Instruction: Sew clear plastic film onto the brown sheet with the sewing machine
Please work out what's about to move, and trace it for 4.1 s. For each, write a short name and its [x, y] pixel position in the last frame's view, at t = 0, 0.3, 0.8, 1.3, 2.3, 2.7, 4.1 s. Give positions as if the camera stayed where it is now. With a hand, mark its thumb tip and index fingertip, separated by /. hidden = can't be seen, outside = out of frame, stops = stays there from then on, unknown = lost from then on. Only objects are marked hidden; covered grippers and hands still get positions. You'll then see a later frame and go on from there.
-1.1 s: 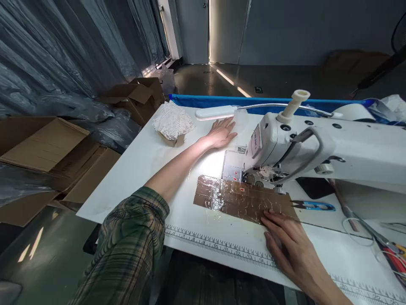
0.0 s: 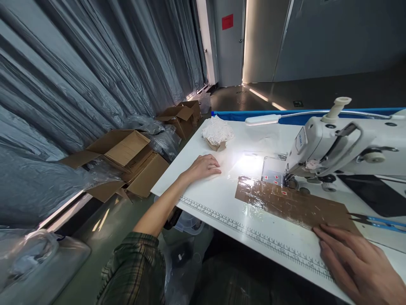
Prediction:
translucent film piece: hidden [222, 164] [261, 196] [265, 194] [275, 195] [276, 194] [277, 192]
left hand: [221, 172]/[220, 169] [221, 162]/[222, 165] [257, 196]/[258, 195] [261, 192]/[262, 195] [269, 186]/[272, 187] [276, 188]/[272, 191] [271, 200]/[274, 198]
right hand: [324, 254]/[314, 229] [324, 256]/[317, 229] [325, 252]/[313, 230] [327, 241]/[314, 221] [299, 193]/[291, 188] [296, 195]/[285, 190] [288, 193]/[280, 186]

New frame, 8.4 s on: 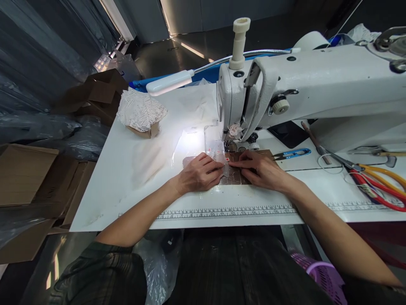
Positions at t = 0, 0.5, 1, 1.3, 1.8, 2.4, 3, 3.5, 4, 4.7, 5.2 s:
left hand: [223, 176]/[222, 174] [222, 176]/[223, 174] [225, 185]/[221, 159] [226, 187]/[220, 162] [227, 187]/[222, 156] [224, 164]/[224, 152] [225, 165]/[224, 149] [224, 164]/[225, 149] [225, 164]/[224, 150] [220, 179]/[224, 172] unknown

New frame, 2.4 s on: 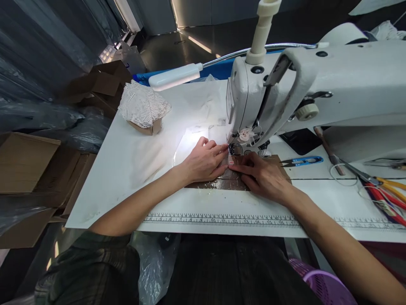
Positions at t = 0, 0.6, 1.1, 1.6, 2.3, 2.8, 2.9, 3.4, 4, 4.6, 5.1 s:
translucent film piece: [223, 164] [221, 160] [220, 161] [221, 159] [223, 165] [221, 160] [219, 159] [218, 153] [217, 145] [215, 137] [212, 134]
left hand: [228, 167]/[229, 155] [229, 169]/[229, 152] [228, 168]/[230, 151] [229, 168]/[229, 152] [223, 184]/[228, 176] unknown
right hand: [242, 176]/[229, 169] [242, 173]/[230, 168] [243, 172]/[231, 167] [242, 172]/[230, 168] [242, 173]/[231, 164] [242, 174]/[230, 164] [242, 174]/[230, 165] [240, 171]/[230, 162] [239, 168]/[233, 158] [247, 158]/[245, 164] [246, 160]/[250, 159]

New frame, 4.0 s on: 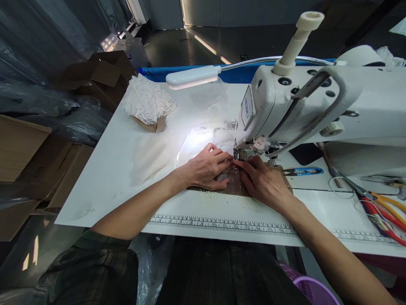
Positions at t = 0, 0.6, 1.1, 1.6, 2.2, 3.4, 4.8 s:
translucent film piece: [225, 149] [225, 141] [222, 138] [221, 137] [217, 112] [202, 134] [202, 134]
translucent film piece: hidden hidden hidden hidden hidden [147, 165] [228, 185]
left hand: [229, 179]/[232, 167] [230, 176]/[233, 159] [230, 175]/[233, 157] [230, 169]/[235, 153] [226, 116]/[227, 117] [150, 161]/[154, 157] [230, 189]/[222, 185]
right hand: [243, 173]/[237, 162] [253, 163]/[249, 169] [251, 166]/[254, 165] [256, 164]/[258, 159] [255, 168]/[254, 164] [256, 166]/[254, 166] [247, 212]/[236, 186]

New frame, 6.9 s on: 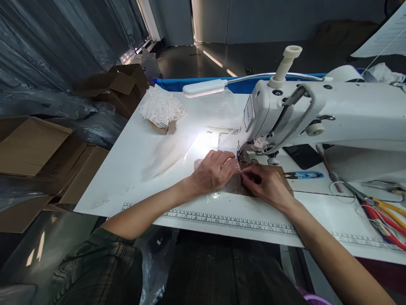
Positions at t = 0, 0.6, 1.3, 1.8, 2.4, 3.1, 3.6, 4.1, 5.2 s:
translucent film piece: [232, 179] [231, 176] [232, 174] [233, 174] [230, 174] [230, 172] [231, 167] stops
left hand: [235, 172]/[237, 165] [233, 177]/[234, 176] [232, 176]/[232, 178] [233, 177]/[232, 176] [231, 176]/[231, 175] [231, 171]/[231, 165] [236, 169]/[237, 160] stops
right hand: [243, 178]/[241, 177] [247, 172]/[239, 166] [245, 174]/[235, 163] [250, 173]/[238, 164] [245, 183]/[234, 176] [246, 182]/[235, 176] [246, 180]/[238, 173] stops

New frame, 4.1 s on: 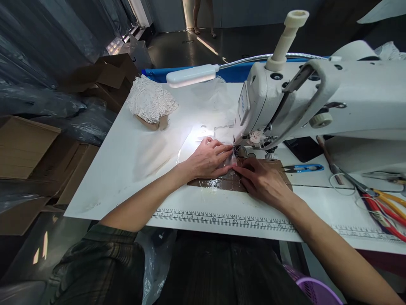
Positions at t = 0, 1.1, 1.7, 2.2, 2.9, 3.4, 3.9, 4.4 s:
translucent film piece: [228, 161] [226, 159] [226, 159] [227, 158] [227, 158] [226, 153] [224, 150] [225, 145]
left hand: [232, 167]/[233, 155] [231, 165]/[232, 154] [227, 177]/[229, 176] [225, 178]/[230, 175] [226, 178]/[231, 174] [228, 179]/[230, 176] [226, 176]/[230, 170] [228, 173]/[232, 162]

